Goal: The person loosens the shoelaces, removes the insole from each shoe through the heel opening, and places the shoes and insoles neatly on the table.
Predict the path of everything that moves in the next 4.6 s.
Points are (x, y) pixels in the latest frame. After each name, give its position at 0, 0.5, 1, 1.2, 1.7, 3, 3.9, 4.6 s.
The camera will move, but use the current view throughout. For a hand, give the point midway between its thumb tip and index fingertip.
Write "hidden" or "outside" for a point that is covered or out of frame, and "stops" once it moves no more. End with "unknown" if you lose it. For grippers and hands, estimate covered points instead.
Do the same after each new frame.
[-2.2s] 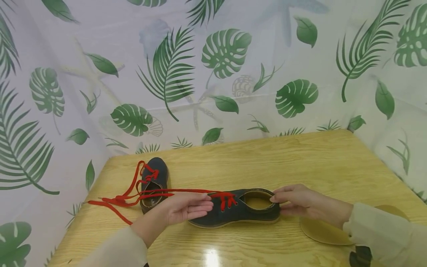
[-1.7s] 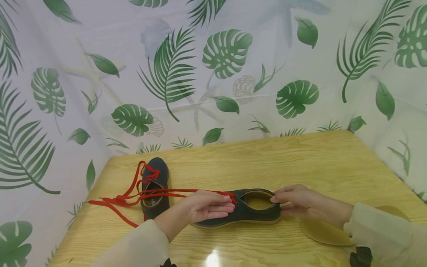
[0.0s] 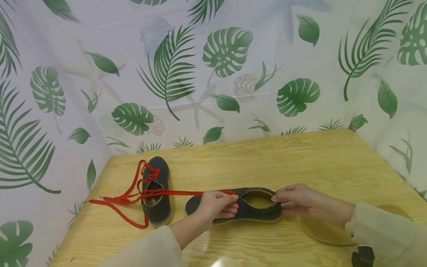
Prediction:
red shoelace: (187, 193) (188, 193) (187, 194) (188, 194) (189, 191) (193, 189) (194, 179) (195, 174)
left hand: (243, 192) (236, 194) (237, 188) (239, 189) (234, 189) (230, 172) (216, 161) (193, 154)

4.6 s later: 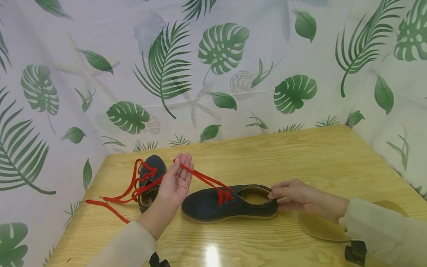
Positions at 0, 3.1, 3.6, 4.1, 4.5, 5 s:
red shoelace: (192, 173) (179, 199) stops
left hand: (189, 153) (108, 177) (130, 162) (152, 156) (175, 157) (201, 162)

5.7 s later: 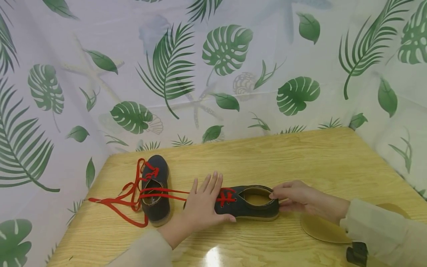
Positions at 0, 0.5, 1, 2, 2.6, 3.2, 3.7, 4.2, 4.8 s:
right hand: (274, 189) (274, 189) (274, 188) (271, 183) (263, 171) (254, 185) stops

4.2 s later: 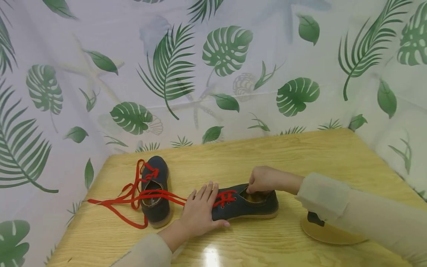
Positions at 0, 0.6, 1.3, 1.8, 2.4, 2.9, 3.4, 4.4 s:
tan insole: (257, 197) (255, 195) (254, 194) (254, 196) (254, 194) (256, 191) (257, 188) (263, 186)
right hand: (256, 188) (255, 187) (254, 186) (258, 189) (260, 188) (254, 184) (255, 179) (271, 173)

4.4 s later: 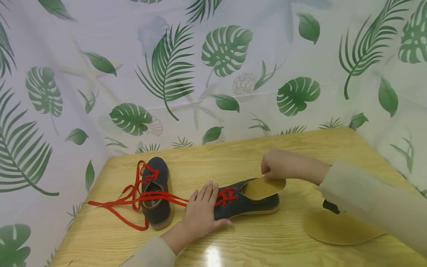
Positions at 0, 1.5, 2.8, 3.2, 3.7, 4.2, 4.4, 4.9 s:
tan insole: (264, 188) (262, 188) (272, 182) (271, 183) (272, 183) (275, 181) (280, 179) (288, 176)
right hand: (271, 175) (273, 185) (296, 173) (289, 178) (292, 178) (303, 174) (310, 171) (321, 167)

